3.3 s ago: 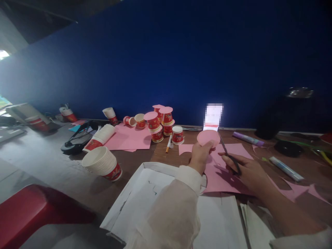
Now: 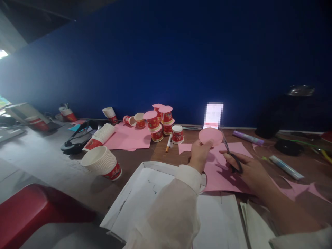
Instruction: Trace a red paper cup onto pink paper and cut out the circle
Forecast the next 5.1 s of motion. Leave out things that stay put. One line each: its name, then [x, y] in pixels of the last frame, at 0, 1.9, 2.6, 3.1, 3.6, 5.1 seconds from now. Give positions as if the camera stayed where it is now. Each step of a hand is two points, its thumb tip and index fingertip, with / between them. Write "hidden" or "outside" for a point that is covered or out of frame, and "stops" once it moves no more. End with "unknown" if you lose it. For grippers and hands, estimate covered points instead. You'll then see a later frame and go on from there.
black-handled scissors: [230, 153] hidden hidden [226, 154] [246, 150] [234, 153]
left hand: [214, 139]/[212, 141] [213, 137]/[209, 139] [209, 137]/[206, 137] [210, 137]/[205, 138] [214, 139]/[206, 139] [219, 142]/[212, 140]

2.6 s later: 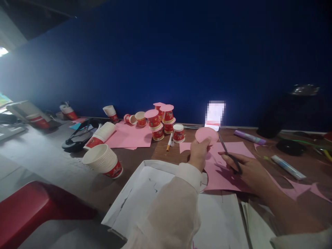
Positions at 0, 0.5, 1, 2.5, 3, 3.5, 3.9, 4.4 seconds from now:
pink paper circle: [207, 136] [207, 135] [209, 136] [217, 138] [217, 138] [215, 137] [212, 137] [212, 139]
black-handled scissors: hidden [227, 153] [248, 150] [235, 152] [235, 151] [233, 152] [231, 152] [229, 153]
left hand: [211, 136]/[207, 136] [212, 136]/[206, 137] [215, 138]/[208, 138] [221, 141]/[213, 139] [220, 140]/[212, 140] stops

